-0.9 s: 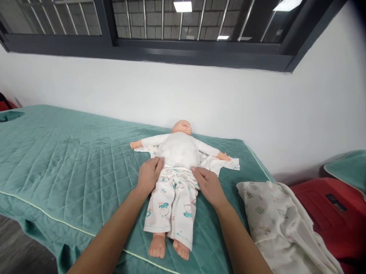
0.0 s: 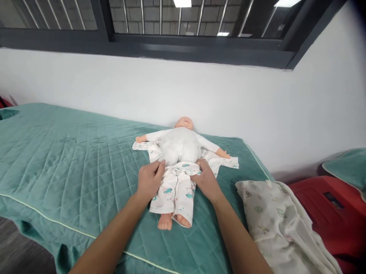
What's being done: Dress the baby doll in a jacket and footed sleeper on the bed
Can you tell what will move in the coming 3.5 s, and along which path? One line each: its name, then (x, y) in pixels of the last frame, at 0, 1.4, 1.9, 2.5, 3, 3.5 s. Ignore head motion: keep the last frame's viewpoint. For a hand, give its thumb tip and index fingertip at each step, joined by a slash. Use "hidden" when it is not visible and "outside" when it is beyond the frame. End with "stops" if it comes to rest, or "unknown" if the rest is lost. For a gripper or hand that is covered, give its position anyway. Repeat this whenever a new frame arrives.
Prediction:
white pants with teal print: (176, 189) (173, 203) (175, 224) outside hidden hidden
left hand: (164, 162)/(157, 176) (167, 234)/(163, 192) (160, 229)/(162, 208) outside unknown
right hand: (190, 172)/(194, 170) (187, 205)/(184, 199) (181, 232)/(190, 220) unknown

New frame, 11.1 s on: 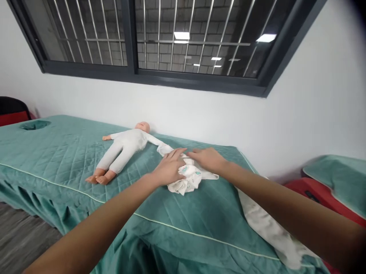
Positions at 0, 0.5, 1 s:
white pants with teal print: (186, 180) (227, 175) (214, 209)
white baby jacket: (197, 167) (233, 188) (207, 226)
left hand: (184, 177)/(183, 169) (213, 164)/(218, 163) (220, 219)/(226, 192)
right hand: (194, 159)/(188, 156) (234, 183)/(230, 172) (215, 189)/(203, 181)

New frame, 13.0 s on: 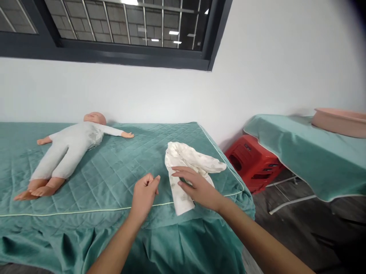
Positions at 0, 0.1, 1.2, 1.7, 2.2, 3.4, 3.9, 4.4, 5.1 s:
cream patterned baby jacket: (188, 167) (185, 166) (177, 173) hidden hidden (151, 167) (154, 170) (153, 169) (160, 152)
left hand: (160, 174)/(154, 189) (156, 171)/(149, 185) (164, 138)/(171, 143) unknown
right hand: (181, 181)/(172, 175) (184, 178)/(176, 171) (171, 153)/(170, 150) unknown

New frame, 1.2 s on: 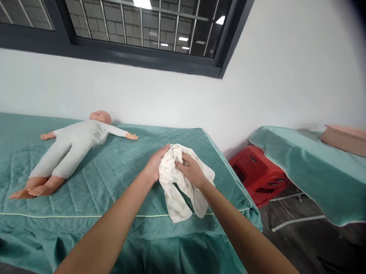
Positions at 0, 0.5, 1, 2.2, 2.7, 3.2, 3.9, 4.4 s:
cream patterned baby jacket: (182, 183) hidden hidden (155, 174) (156, 175) (155, 174) (163, 157) (164, 157)

